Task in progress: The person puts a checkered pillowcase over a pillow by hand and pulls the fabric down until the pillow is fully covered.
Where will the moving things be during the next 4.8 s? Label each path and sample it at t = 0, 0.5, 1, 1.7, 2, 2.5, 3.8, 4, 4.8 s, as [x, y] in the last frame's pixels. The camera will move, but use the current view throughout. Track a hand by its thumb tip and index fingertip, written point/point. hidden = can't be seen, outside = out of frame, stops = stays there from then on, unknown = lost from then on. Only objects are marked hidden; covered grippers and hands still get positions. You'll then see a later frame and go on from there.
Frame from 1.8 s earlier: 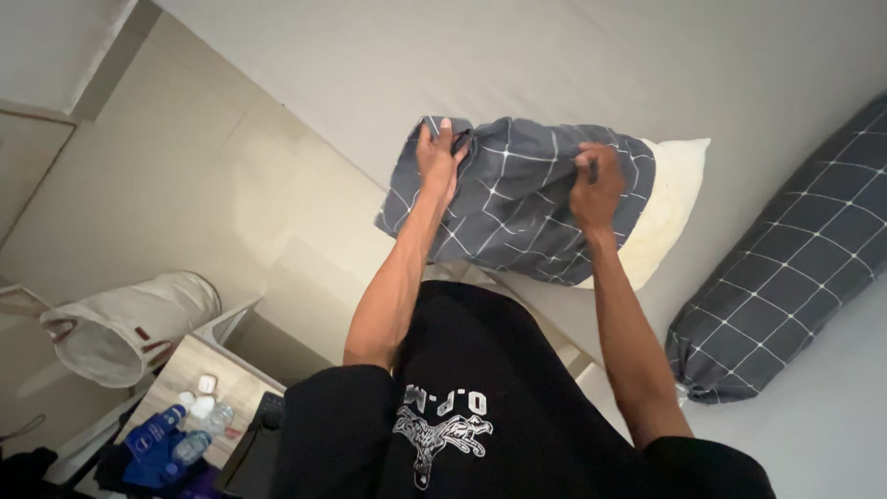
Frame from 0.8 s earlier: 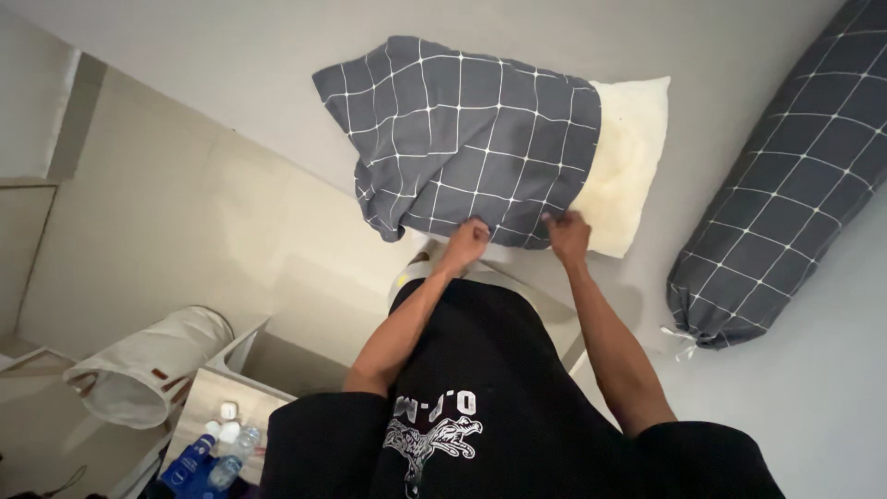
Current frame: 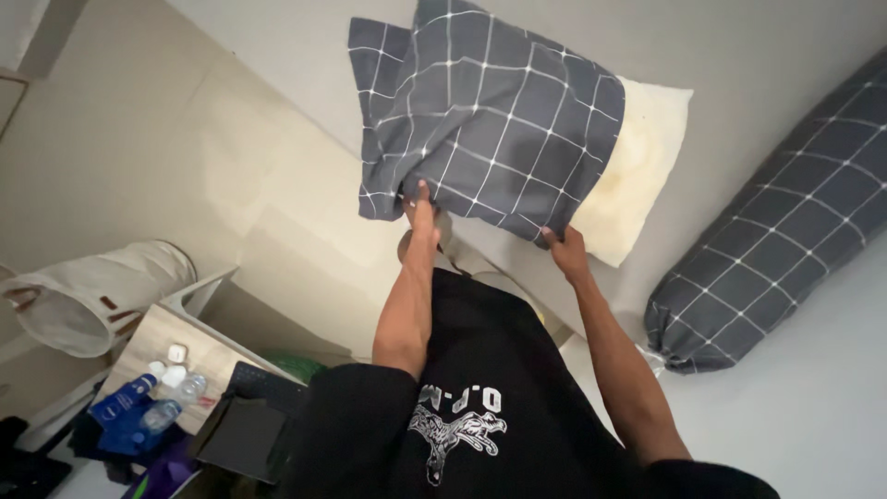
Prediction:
gray checkered pillowcase: [488, 122] [494, 105] [498, 113] [493, 113] [489, 112] [501, 108] [509, 108] [503, 112] [504, 119]
left hand: [427, 177]/[409, 181] [387, 154]/[388, 154] [403, 152]/[398, 152] [408, 146]/[406, 143] [409, 146]/[408, 146] [387, 154]/[394, 164] [429, 164]/[431, 159] [426, 161]/[426, 152] [416, 161]/[414, 151]
right hand: [544, 229]/[546, 228] [599, 183]/[594, 183] [515, 198]/[535, 189] [468, 204]/[476, 187] [471, 187]/[473, 182] [522, 184]/[519, 180] [529, 200]/[535, 199] [544, 195]/[556, 200] [578, 206]/[583, 215]

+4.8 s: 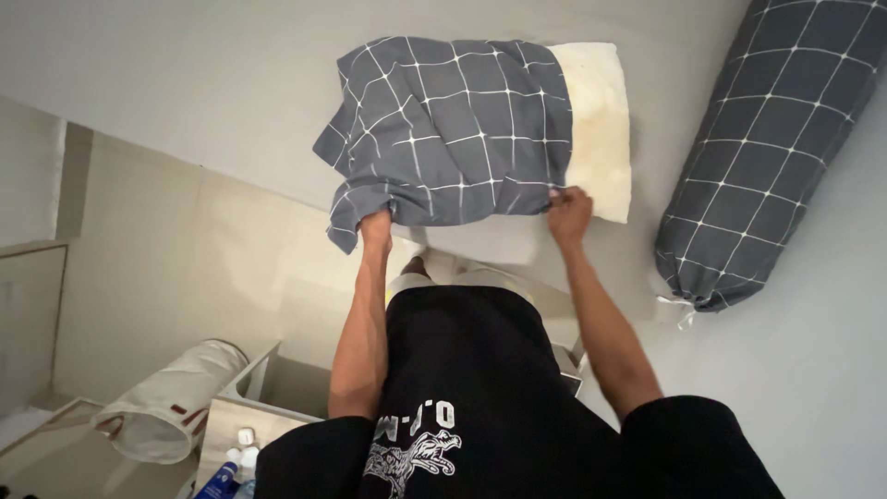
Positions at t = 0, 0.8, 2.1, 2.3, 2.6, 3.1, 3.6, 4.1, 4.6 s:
gray checkered pillowcase: [455, 132] [456, 131] [447, 128] [448, 134] [455, 142] [454, 138] [460, 136] [475, 163] [448, 199]
cream pillow: [599, 132] [600, 129] [585, 136] [587, 147] [591, 156] [589, 152] [591, 152] [608, 181] [652, 221]
left hand: [385, 197]/[381, 188] [377, 193]/[373, 182] [405, 194]/[400, 183] [405, 192]/[400, 181] [408, 190]/[403, 179] [396, 205]/[402, 195] [372, 190]/[377, 174] [431, 165]/[432, 113] [387, 156]/[378, 131]
right hand: [554, 191]/[562, 198] [559, 206]/[566, 212] [429, 212]/[432, 195] [437, 208]/[445, 202] [458, 230]/[464, 226] [495, 198]/[496, 193] [495, 181]/[498, 176] [506, 167]/[505, 166] [458, 123]/[457, 127]

